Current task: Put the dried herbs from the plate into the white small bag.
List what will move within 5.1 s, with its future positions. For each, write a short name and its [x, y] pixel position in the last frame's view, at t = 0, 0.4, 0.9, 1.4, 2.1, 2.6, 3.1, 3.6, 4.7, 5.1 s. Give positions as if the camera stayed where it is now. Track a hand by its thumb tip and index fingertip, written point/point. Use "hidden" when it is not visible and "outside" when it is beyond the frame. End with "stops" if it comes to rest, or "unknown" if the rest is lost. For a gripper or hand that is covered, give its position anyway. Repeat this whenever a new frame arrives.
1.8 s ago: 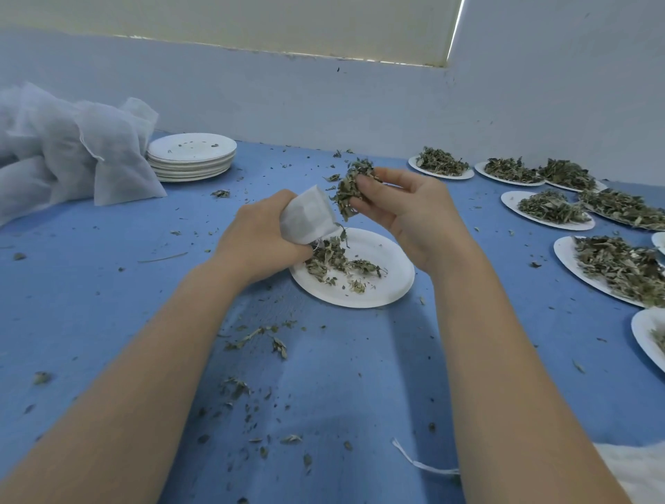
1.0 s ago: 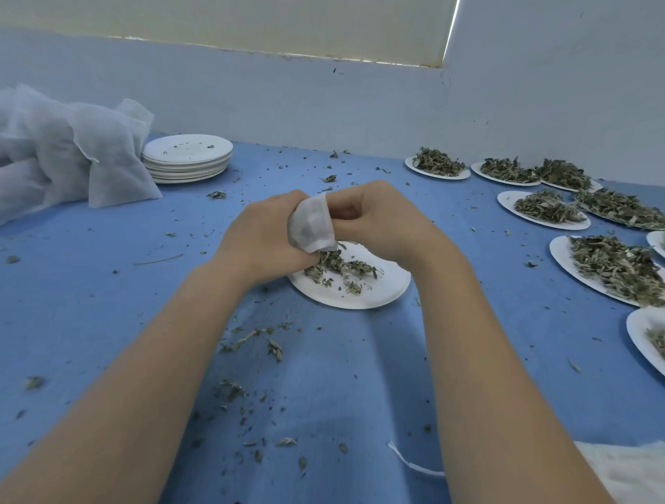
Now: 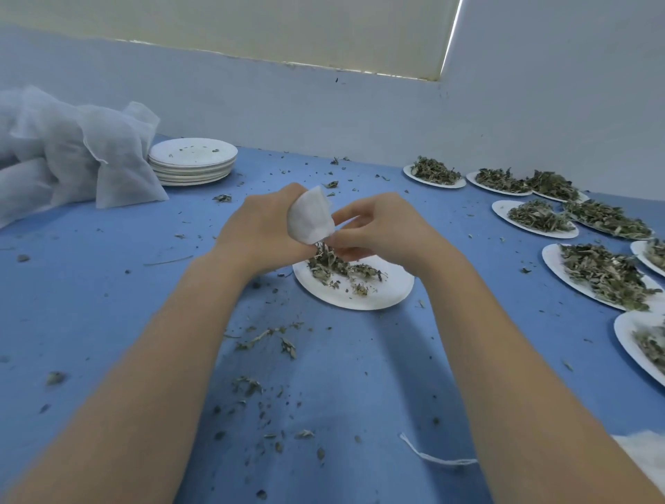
small white mesh bag: [310, 216] [297, 214] [294, 213] [301, 219] [334, 237] [330, 221] [332, 219] [321, 226] [319, 230] [324, 232]
small heap of dried herbs: [341, 269] [341, 269] [336, 265] [352, 267] [364, 220] [368, 281] [368, 281] [368, 281] [364, 284] hidden
left hand: [318, 241]/[308, 210] [298, 240]/[294, 207] [295, 235]/[288, 210] [299, 239]/[295, 212] [326, 256]/[325, 224] [340, 242]/[336, 213] [343, 244]/[336, 218] [324, 247]/[323, 211] [317, 248]/[317, 209] [324, 252]/[323, 218]
right hand: [327, 245]/[326, 232] [337, 240]/[317, 228] [318, 266]/[312, 247] [326, 274]/[339, 253] [350, 232]/[345, 221] [349, 224]/[333, 219] [338, 220]/[327, 212] [353, 216]/[335, 210] [361, 292]/[348, 290] [333, 228]/[323, 222]

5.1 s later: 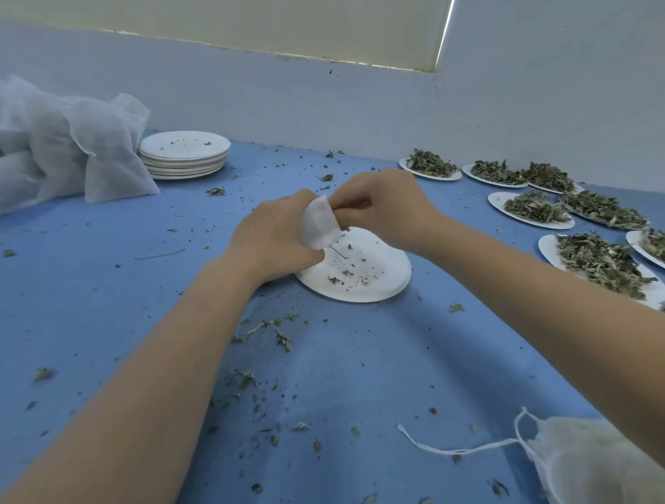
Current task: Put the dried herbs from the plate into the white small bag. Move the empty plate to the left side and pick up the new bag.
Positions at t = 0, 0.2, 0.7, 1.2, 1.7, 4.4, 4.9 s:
small white mesh bag: [319, 223] [309, 214] [316, 205] [281, 227] [210, 170] hidden hidden
white paper plate: [353, 265] [353, 265] [353, 265] [343, 260] [289, 214] hidden [189, 144]
white paper plate: [430, 171] [430, 171] [430, 171] [430, 171] [430, 171] [434, 163] [423, 145]
heap of dried herbs: [430, 163] [430, 163] [430, 163] [430, 163] [430, 163] [437, 154] [424, 137]
left hand: [319, 244]/[318, 209] [325, 234]/[316, 203] [311, 238]/[312, 202] [302, 255]/[270, 232] [223, 193]/[187, 163] [424, 174]/[421, 178] [408, 171]/[410, 172]
right hand: [328, 218]/[317, 212] [306, 219]/[292, 206] [330, 199]/[320, 183] [309, 300]/[377, 223] [253, 247]/[326, 169] [439, 179]/[444, 172] [426, 176]/[429, 172]

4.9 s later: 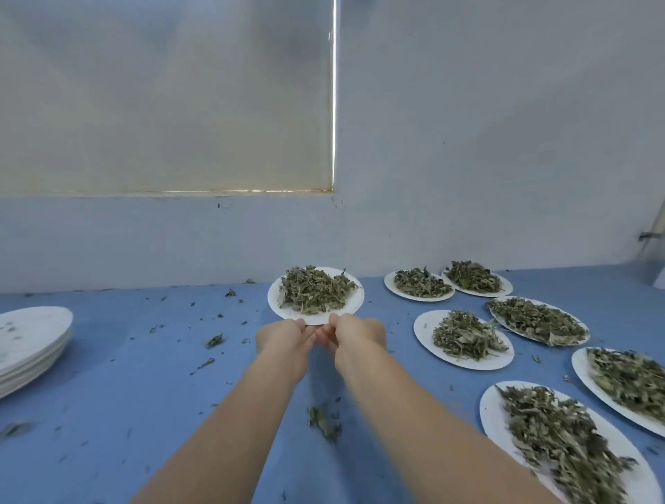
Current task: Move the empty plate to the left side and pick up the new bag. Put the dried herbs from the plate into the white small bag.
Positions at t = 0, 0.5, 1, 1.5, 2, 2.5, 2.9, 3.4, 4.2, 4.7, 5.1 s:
white paper plate: [316, 297] [240, 406] outside outside stops
heap of dried herbs: [315, 289] [208, 447] outside outside stops
left hand: [304, 330]/[310, 326] outside outside unknown
right hand: [330, 329]/[330, 329] outside outside unknown

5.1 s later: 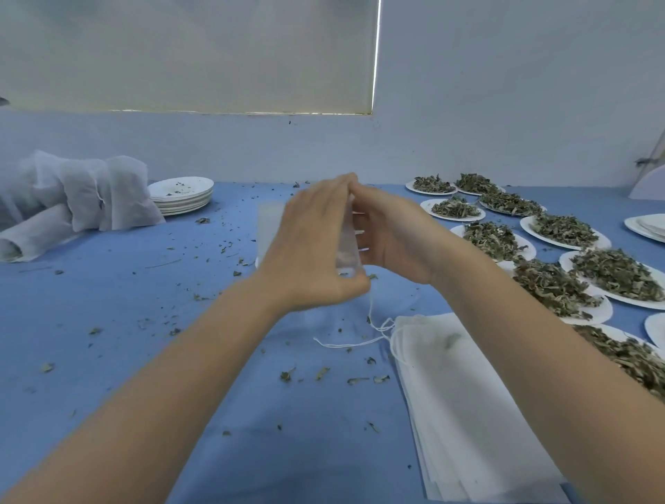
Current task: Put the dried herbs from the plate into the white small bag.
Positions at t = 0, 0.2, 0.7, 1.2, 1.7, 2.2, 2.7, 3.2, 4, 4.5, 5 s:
heap of dried herbs: [303, 260] [303, 260] [303, 260] [303, 260] [300, 250] [301, 257] [301, 257] [294, 254] [290, 230] [292, 246] [292, 246]
small white mesh bag: [312, 237] [292, 238] [305, 222] [257, 239] [266, 240] [280, 240] [279, 233] [265, 233] [265, 240] [278, 238] [273, 230]
left hand: [369, 264]/[353, 186] [348, 251]/[348, 199] [309, 237]/[304, 180] [249, 250]/[251, 213] [263, 251]/[262, 214] [272, 251]/[273, 215] [286, 241]/[279, 211] [265, 246]/[262, 212] [267, 252]/[263, 218] [282, 249]/[276, 217] [284, 236]/[276, 217]
right hand: [346, 181]/[319, 211] [350, 176]/[312, 212] [307, 132]/[278, 204] [292, 245]/[293, 233] [299, 229]/[299, 227] [290, 231]/[281, 231] [281, 228]/[268, 229] [276, 259]/[277, 240] [295, 214]/[293, 209] [280, 231]/[278, 226] [285, 226]/[283, 208]

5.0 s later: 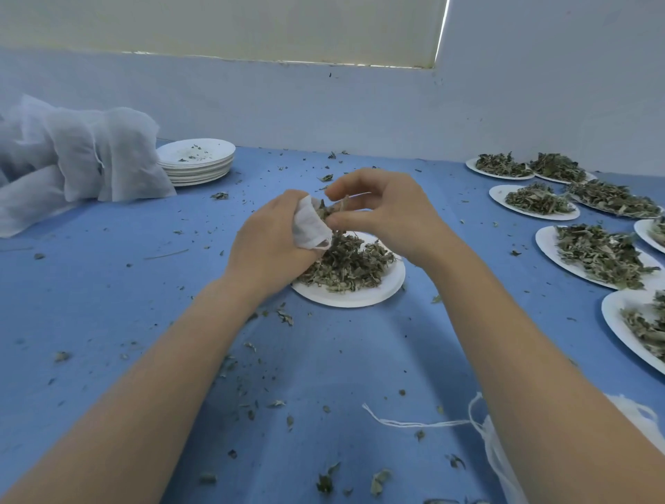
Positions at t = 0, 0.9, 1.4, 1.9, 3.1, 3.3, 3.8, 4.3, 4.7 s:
heap of dried herbs: [346, 263] [346, 263] [346, 263] [346, 263] [346, 263] [346, 263] [346, 259] [343, 227] [340, 268]
left hand: [323, 234]/[314, 206] [330, 237]/[323, 198] [319, 240]/[318, 202] [325, 241]/[328, 207] [300, 241]/[295, 197] [301, 244]/[294, 201] [306, 247]/[298, 203] [290, 245]/[287, 204] [315, 234]/[299, 207]
right hand: [328, 224]/[328, 197] [318, 219]/[322, 206] [313, 230]/[303, 225] [324, 234]/[302, 231] [343, 262]/[353, 235] [353, 260]/[354, 250] [367, 248]/[372, 250] [349, 226]/[343, 231] [315, 225]/[306, 208]

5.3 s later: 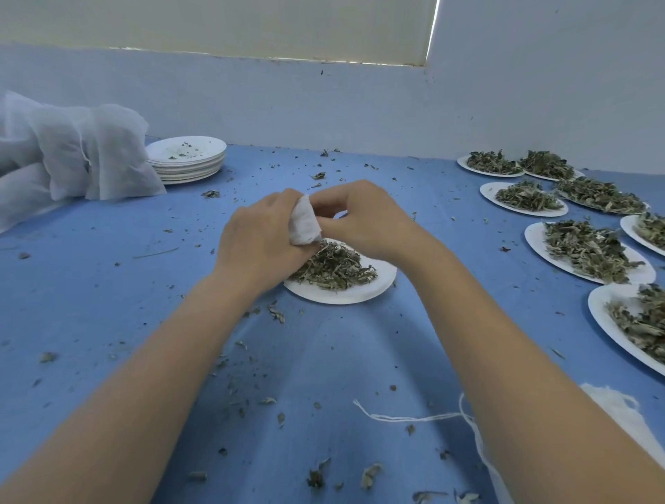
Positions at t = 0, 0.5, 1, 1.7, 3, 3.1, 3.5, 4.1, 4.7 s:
heap of dried herbs: [332, 266] [332, 266] [332, 266] [332, 266] [363, 245] [360, 230] [322, 265] stops
left hand: [318, 234]/[297, 206] [318, 232]/[308, 197] [316, 224]/[291, 201] [295, 235]/[291, 190] [277, 242]/[280, 199] [276, 243]/[281, 200] [310, 237]/[298, 202] [319, 235]/[305, 209] [321, 235]/[310, 202]
right hand: [302, 222]/[290, 218] [304, 222]/[315, 187] [319, 213]/[306, 202] [326, 210]/[317, 202] [354, 237]/[351, 235] [350, 226]/[344, 224] [323, 209]/[305, 197] [329, 221]/[304, 213] [317, 219]/[301, 232]

